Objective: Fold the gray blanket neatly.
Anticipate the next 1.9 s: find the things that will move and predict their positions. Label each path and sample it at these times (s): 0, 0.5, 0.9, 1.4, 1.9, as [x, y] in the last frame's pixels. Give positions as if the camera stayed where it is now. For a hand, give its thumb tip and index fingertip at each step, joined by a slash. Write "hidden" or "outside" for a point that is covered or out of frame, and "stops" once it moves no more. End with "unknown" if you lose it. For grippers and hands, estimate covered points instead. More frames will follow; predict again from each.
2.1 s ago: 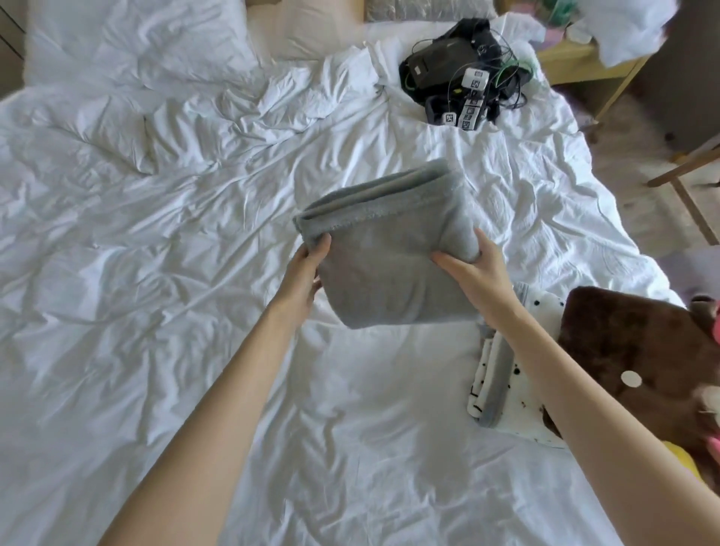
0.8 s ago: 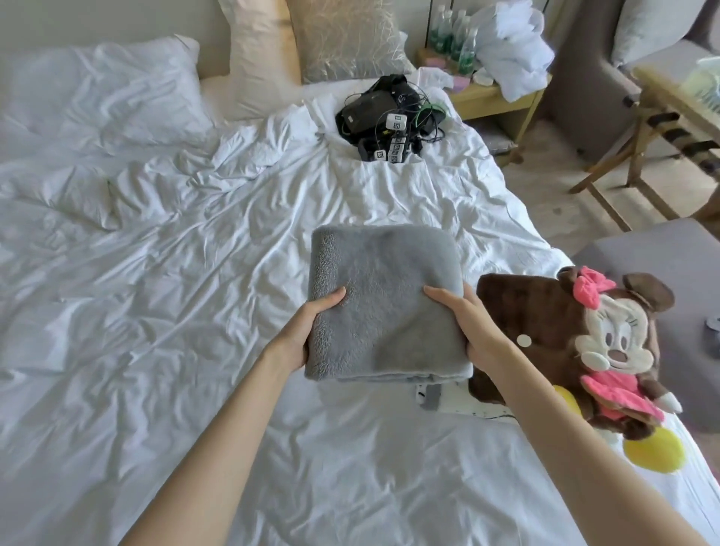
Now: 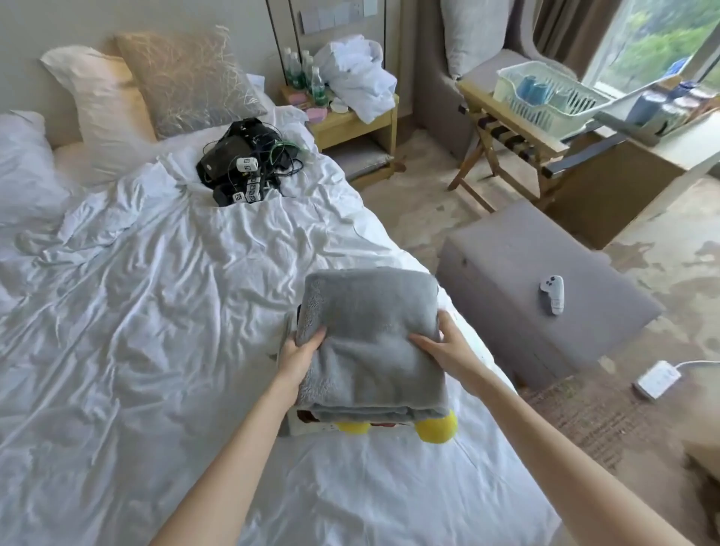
left hand: [329, 325]/[317, 328] [352, 293]/[343, 260] [356, 316]/[352, 294] [351, 332]/[349, 308] [282, 338]/[290, 345]
right hand: [408, 336]/[420, 318] [388, 298]/[395, 267] [385, 314]/[390, 287] [383, 329]/[388, 301] [416, 330]/[439, 320]

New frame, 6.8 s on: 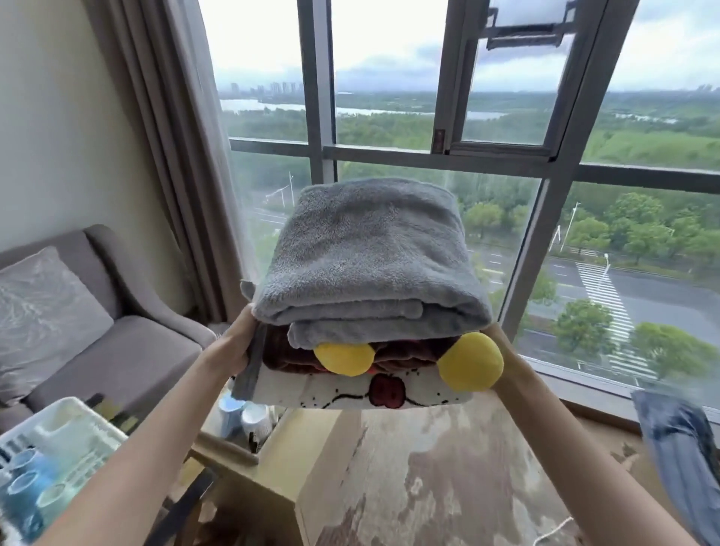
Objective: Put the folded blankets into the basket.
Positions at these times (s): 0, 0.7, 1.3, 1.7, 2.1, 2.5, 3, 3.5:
gray fleece blanket: [371, 257] [370, 192] [359, 209] [347, 241] [336, 285] [338, 305] [330, 314] [334, 320]
brown Minnie Mouse blanket: [377, 357] [371, 218] [367, 225] [351, 251] [335, 292] [317, 310] [333, 312] [333, 312]
white spotted blanket: [360, 391] [360, 248] [358, 240] [317, 240] [311, 269] [313, 285] stops
left hand: [274, 298]/[293, 322] [327, 209]/[318, 216] [323, 227]/[322, 228] [319, 246]/[317, 247] [309, 286]/[309, 283] [311, 299]/[312, 296] [310, 306]/[309, 312] [323, 314]/[315, 319]
right hand: [447, 303]/[442, 312] [410, 216]/[403, 212] [389, 218]/[384, 213] [369, 243]/[367, 247] [350, 283]/[352, 287] [352, 310]/[350, 306] [349, 315]/[349, 315] [345, 316]/[350, 313]

